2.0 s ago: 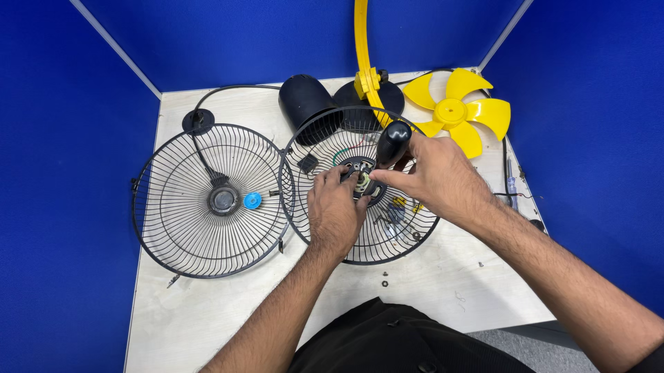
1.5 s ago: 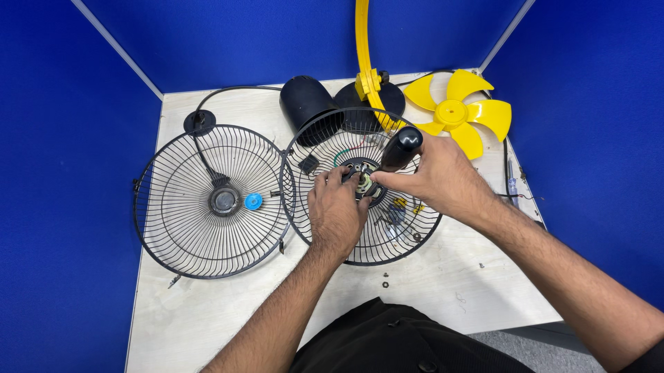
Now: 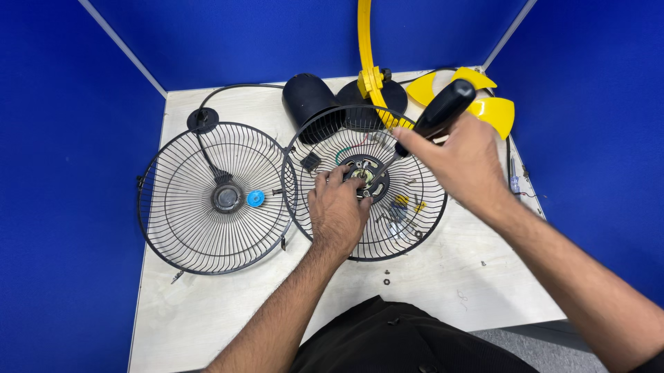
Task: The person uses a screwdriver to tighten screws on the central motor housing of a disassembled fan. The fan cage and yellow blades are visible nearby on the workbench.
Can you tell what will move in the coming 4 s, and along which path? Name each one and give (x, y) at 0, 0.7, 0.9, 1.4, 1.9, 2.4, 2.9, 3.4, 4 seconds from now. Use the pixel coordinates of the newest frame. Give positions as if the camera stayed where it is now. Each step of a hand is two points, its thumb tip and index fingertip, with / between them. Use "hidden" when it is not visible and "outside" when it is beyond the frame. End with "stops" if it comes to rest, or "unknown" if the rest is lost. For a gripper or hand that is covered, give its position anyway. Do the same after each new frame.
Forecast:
black-handled screwdriver: (423, 127) (482, 171) (471, 188) (433, 195) stops
right hand: (405, 139)/(423, 143) (458, 169)/(465, 177) (460, 188)/(463, 187) (424, 202)/(440, 202) (445, 183)/(448, 174) (451, 181)/(453, 182) (429, 217)/(427, 210) (431, 232)/(436, 234) (412, 257)/(418, 255)

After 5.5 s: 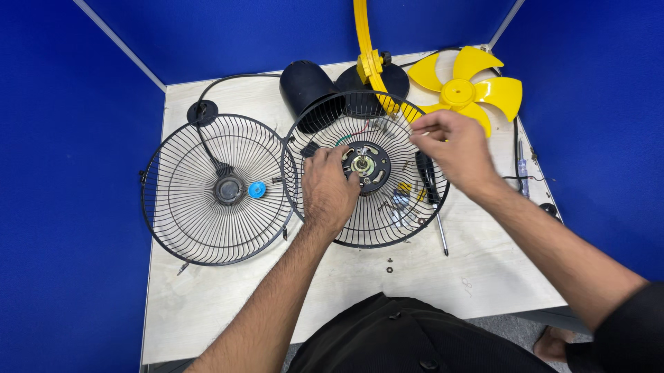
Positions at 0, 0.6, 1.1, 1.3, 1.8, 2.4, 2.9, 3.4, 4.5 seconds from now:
left hand: (355, 176)/(342, 150) (352, 158)/(350, 150) (358, 154)/(356, 148) (357, 148)/(355, 149) (355, 151)/(355, 150) (358, 150)/(355, 152) (358, 149)/(355, 151) (350, 156)/(351, 148) (360, 150)/(354, 153)
right hand: (414, 138)/(416, 129) (368, 146)/(363, 138) (378, 151)/(377, 147) (391, 149)/(390, 143) (444, 155)/(443, 150) (416, 168)/(414, 163) (415, 170)/(412, 166) (411, 173)/(409, 169) (428, 165)/(426, 161)

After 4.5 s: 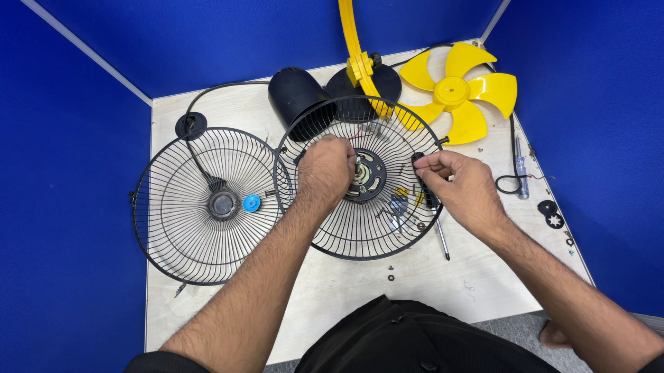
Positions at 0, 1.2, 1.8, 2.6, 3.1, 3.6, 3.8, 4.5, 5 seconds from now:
left hand: (353, 160)/(348, 163) (353, 163)/(347, 157) (363, 125)/(364, 128) (379, 138)/(373, 128) (361, 179)/(354, 164) (350, 178)/(347, 150) (342, 171)/(340, 149) (349, 167)/(347, 159) (352, 163)/(349, 164)
right hand: (424, 174)/(422, 168) (461, 167)/(457, 162) (422, 169)/(422, 155) (472, 167)/(474, 166) (451, 186)/(454, 179) (473, 134)/(475, 137) (434, 113)/(434, 112) (355, 157)/(366, 161) (374, 135)/(374, 140)

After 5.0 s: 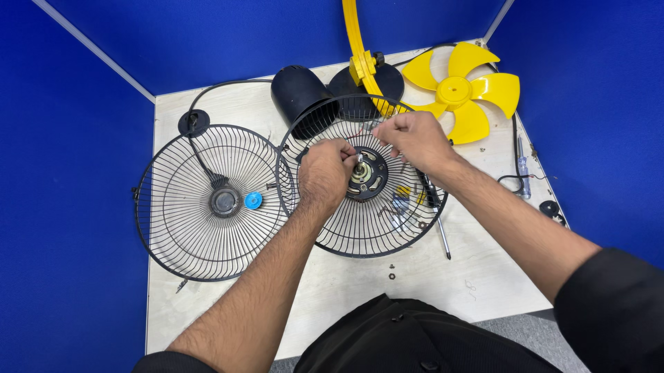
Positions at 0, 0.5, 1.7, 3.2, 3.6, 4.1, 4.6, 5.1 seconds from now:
left hand: (355, 161)/(351, 162) (355, 158)/(352, 155) (357, 151)/(351, 160) (367, 175)/(354, 166) (363, 174)/(353, 167) (364, 173)/(352, 168) (365, 175)/(352, 161) (347, 173)/(339, 149)
right hand: (377, 133)/(376, 138) (462, 161)/(455, 164) (461, 142)/(455, 142) (428, 190)/(434, 186) (411, 195)/(421, 196) (450, 176)/(450, 176) (429, 117)/(433, 110) (361, 157)/(360, 151)

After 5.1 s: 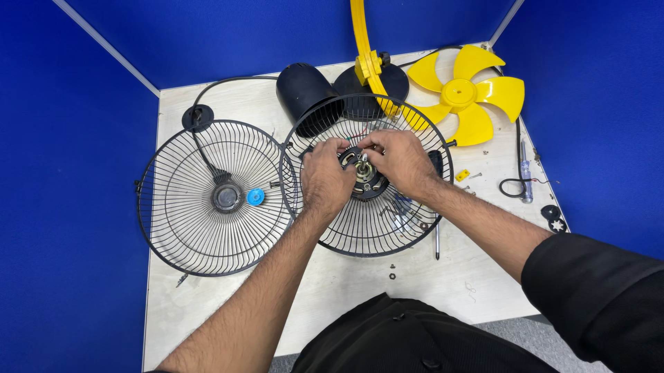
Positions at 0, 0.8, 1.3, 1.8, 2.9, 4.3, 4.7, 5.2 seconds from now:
left hand: (351, 171)/(343, 147) (357, 173)/(355, 156) (363, 175)/(358, 164) (362, 174)/(357, 166) (361, 175)/(356, 165) (358, 176)/(347, 148) (353, 168)/(331, 143) (353, 161)/(337, 141)
right hand: (365, 156)/(364, 150) (391, 116)/(395, 109) (446, 182)/(442, 181) (432, 200)/(437, 195) (465, 184)/(462, 185) (369, 142)/(368, 137) (367, 142)/(369, 136) (369, 149)/(369, 144)

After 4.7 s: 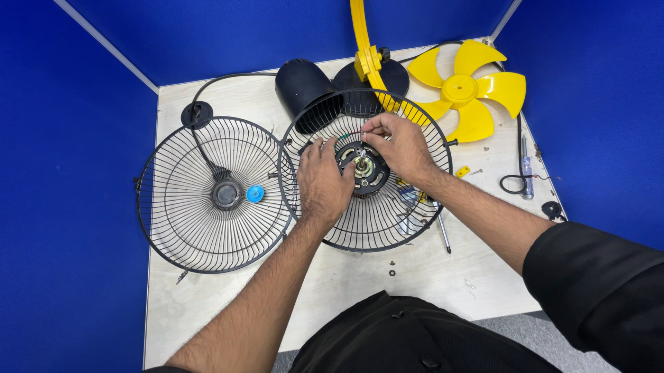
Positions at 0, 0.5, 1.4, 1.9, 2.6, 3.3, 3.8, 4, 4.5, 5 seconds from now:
small metal screw: (362, 134) (364, 144) (368, 145) (368, 147) (356, 142) stops
right hand: (366, 139)/(368, 132) (369, 146)/(368, 140) (375, 148)/(375, 143) (374, 150)/(375, 146) (360, 147)/(363, 141) (359, 146)/(361, 142) (355, 151)/(355, 142) (357, 149)/(359, 143) stops

